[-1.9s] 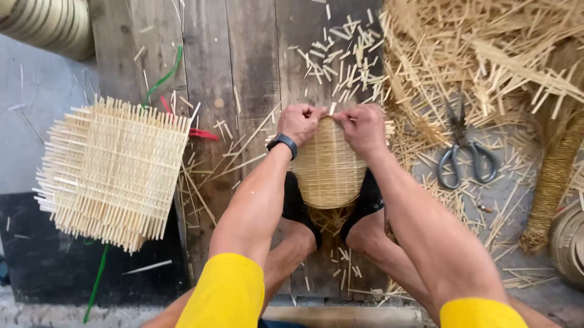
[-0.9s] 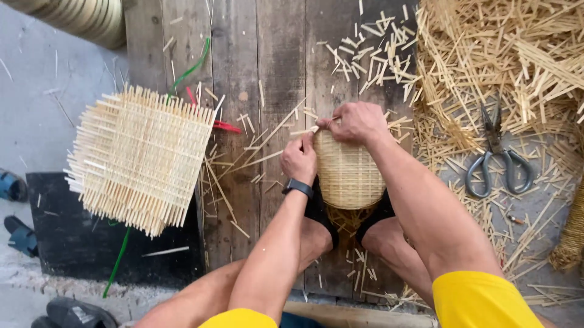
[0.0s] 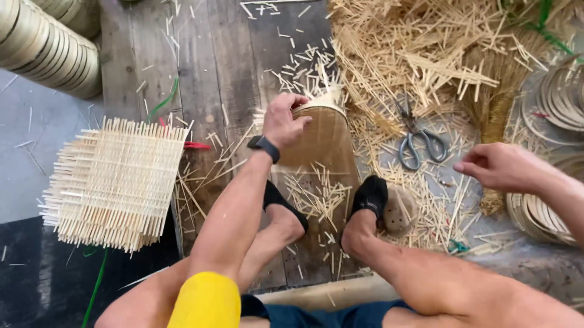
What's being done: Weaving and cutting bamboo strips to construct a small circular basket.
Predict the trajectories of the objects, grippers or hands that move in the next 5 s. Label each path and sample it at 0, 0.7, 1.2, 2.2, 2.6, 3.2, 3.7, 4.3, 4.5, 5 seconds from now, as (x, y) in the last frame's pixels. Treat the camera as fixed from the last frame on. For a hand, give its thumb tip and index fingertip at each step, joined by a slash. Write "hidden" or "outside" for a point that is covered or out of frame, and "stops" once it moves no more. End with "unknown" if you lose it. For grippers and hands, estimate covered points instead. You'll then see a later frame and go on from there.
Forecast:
round woven bamboo basket: (315, 109) (293, 141) (313, 130) (317, 149) (318, 149) (323, 153) (321, 148) (320, 155) (317, 157) (311, 160)
round wooden mold with block base: (317, 137) (294, 138) (314, 129) (318, 147) (320, 148) (325, 153) (322, 148) (323, 154) (321, 157) (314, 160)
large grey-handled scissors: (415, 135) (405, 138) (408, 127) (372, 163) (374, 144) (370, 143) (373, 137) (373, 147) (369, 148) (372, 142)
left hand: (310, 118)/(305, 102) (314, 131)/(269, 130) (328, 147)/(292, 114) (331, 165)/(305, 125) (330, 166)/(305, 126) (322, 173)/(323, 127) (335, 169)/(308, 122) (321, 169)/(308, 129) (313, 174)/(310, 130) (323, 182)/(318, 139)
right hand: (456, 167)/(467, 167) (402, 165)/(409, 158) (386, 151)/(390, 158) (371, 176)/(385, 167) (374, 149)/(390, 146) (379, 146)/(390, 141) (386, 147)/(394, 150) (372, 164)/(395, 152) (380, 154)/(388, 152) (379, 153)/(385, 146)

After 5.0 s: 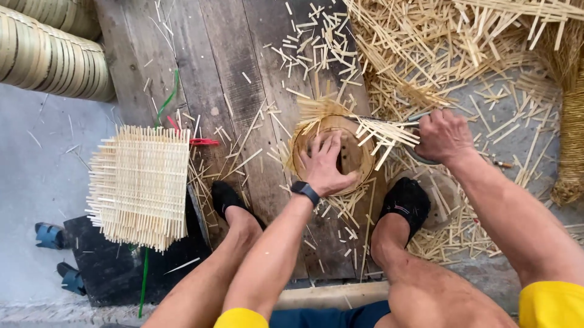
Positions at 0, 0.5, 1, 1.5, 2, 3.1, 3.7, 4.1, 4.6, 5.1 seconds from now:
round woven bamboo basket: (332, 154) (333, 155) (330, 150) (334, 151) (330, 153) (357, 157) (360, 150) (353, 156) (343, 141) (340, 132)
round wooden mold with block base: (336, 153) (338, 155) (333, 149) (339, 149) (335, 151) (357, 159) (355, 149) (352, 152) (348, 136) (351, 121)
large grey-handled scissors: (409, 126) (386, 126) (380, 123) (384, 119) (388, 121) (458, 101) stops
left hand: (347, 177)/(340, 128) (346, 178)/(352, 144) (357, 162)/(306, 129) (351, 172)/(327, 121) (329, 174)/(339, 128) (356, 113)/(353, 112) (319, 138)/(316, 135) (315, 146)/(313, 143) (318, 154)/(327, 154) (331, 157)/(331, 148)
right hand: (421, 136)/(430, 126) (409, 139)/(418, 122) (388, 136)/(413, 115) (402, 132)/(417, 117) (403, 129)/(416, 117) (392, 135)/(395, 135) (398, 142)/(398, 144) (391, 144)/(392, 146) (381, 151)/(378, 154) (377, 152)/(377, 147)

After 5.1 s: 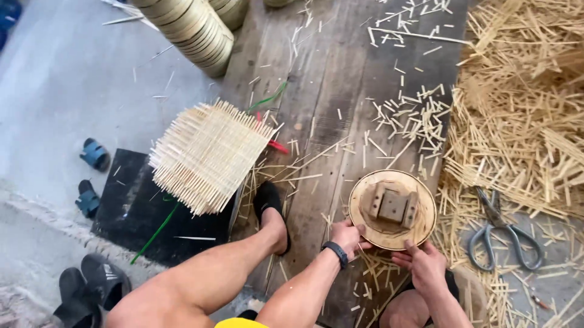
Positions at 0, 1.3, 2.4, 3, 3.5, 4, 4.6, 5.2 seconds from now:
round woven bamboo basket: (392, 210) (392, 205) (341, 11) stops
round wooden mold with block base: (392, 208) (424, 232) (392, 215) (372, 199) hidden hidden hidden hidden
square woven bamboo mat: (213, 157) (213, 157) (213, 157) (194, 139) (377, 199) (381, 204) (392, 202) (392, 202)
left hand: (363, 229)/(366, 221) (368, 184)/(371, 178) (332, 186)/(331, 173) (219, 141)/(219, 135) (366, 253)/(378, 234) (334, 196)/(332, 191) (313, 183)/(300, 173) (303, 185)/(290, 175)
right hand: (407, 244)/(406, 240) (440, 241)/(431, 226) (420, 241)/(412, 239) (415, 228)/(410, 229) (418, 216)/(414, 217) (431, 228)/(430, 229) outside outside

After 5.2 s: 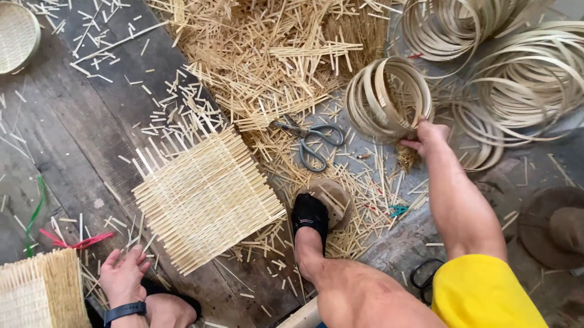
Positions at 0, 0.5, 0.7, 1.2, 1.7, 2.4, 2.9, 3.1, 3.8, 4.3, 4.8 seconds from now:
square woven bamboo mat: (209, 199) (209, 199) (209, 199) (209, 199) (209, 199) (209, 199) (209, 199) (209, 199) (209, 199) (209, 199) (198, 174)
single bamboo hoop: hidden hidden (435, 82) (216, 138) (195, 196) (177, 179) (212, 194) (211, 193) (216, 194) (216, 195) (203, 179)
bunch of bamboo hoops: (390, 98) (388, 101) (364, 108) stops
left hand: (138, 248)/(118, 250) (139, 248)/(121, 249) (134, 247)/(115, 248) (106, 168)/(149, 152) (114, 193)/(132, 205) (112, 204)/(127, 209) (179, 215)/(170, 208) (178, 215)/(170, 215) (185, 216)/(178, 218) (181, 219)/(177, 218) (179, 159)/(182, 155)
right hand: (419, 115)/(421, 121) (410, 131)/(418, 123) (407, 134)/(415, 132) (273, 202)/(260, 197) (201, 126)/(223, 150) (224, 148)/(229, 168) (244, 172)/(245, 166) (243, 171)/(243, 165) (249, 171)/(252, 167) (244, 174)/(249, 166) (207, 240)/(186, 207)

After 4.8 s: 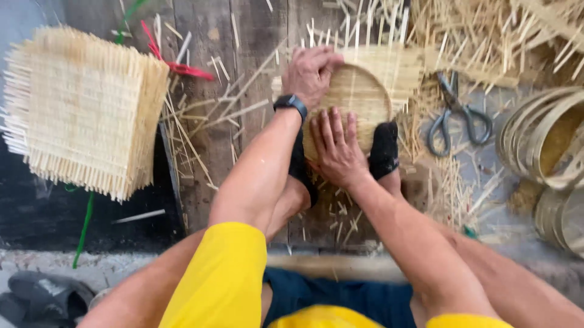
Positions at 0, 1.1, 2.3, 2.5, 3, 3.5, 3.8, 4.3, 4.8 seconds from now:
round wooden mold with block base: hidden hidden (331, 106) (338, 109) (353, 111) (347, 119) (353, 123) (355, 130) (359, 122)
large grey-handled scissors: (454, 112) (454, 112) (436, 127) (451, 132) (436, 156) (396, 126) (402, 114) (406, 120) (412, 120)
square woven bamboo mat: (351, 102) (339, 113) (338, 112) (344, 112) (359, 112) (353, 118) (359, 123) (361, 130) (365, 121)
left hand: (337, 71)/(340, 68) (332, 64)/(324, 75) (353, 104)/(298, 98) (354, 118)/(344, 87) (370, 133)/(340, 80) (365, 128)/(335, 86) (366, 135)/(344, 87) (358, 155)/(365, 105) (373, 142)/(340, 94)
right hand: (310, 167)/(317, 126) (354, 68)/(350, 77) (427, 151)/(437, 140) (425, 160)/(430, 159) (415, 162)/(425, 171) (405, 141)/(417, 135) (398, 130)/(425, 119) (418, 126)/(427, 125) (420, 127)/(433, 126)

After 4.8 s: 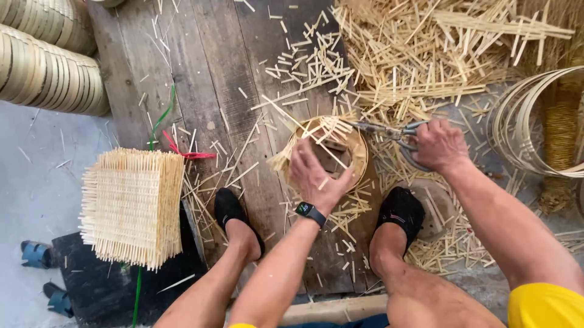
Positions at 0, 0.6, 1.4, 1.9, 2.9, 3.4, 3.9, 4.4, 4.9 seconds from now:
round wooden mold with block base: (328, 155) (334, 158) (321, 157) (321, 156) (326, 160) (328, 165) (328, 175) (331, 170) (330, 175)
large grey-handled scissors: (397, 134) (384, 134) (386, 136) (385, 139) (378, 149) (391, 140) (397, 137) (441, 176) (421, 119)
square woven bamboo mat: (327, 155) (332, 158) (320, 157) (320, 156) (324, 160) (327, 165) (326, 175) (331, 170) (330, 175)
left hand: (351, 168)/(302, 136) (341, 180)/(325, 141) (334, 167)/(280, 140) (329, 179)/(297, 137) (331, 185)/(311, 135) (317, 195)/(326, 140) (320, 186)/(343, 152) (320, 122)/(309, 126) (330, 144)/(326, 138)
right hand: (413, 137)/(429, 132) (391, 143)/(411, 131) (405, 145)/(413, 140) (391, 143)/(405, 143) (384, 147)/(398, 120) (395, 140)/(405, 136) (401, 138)/(417, 140) (449, 193)/(458, 190) (419, 143)/(438, 133)

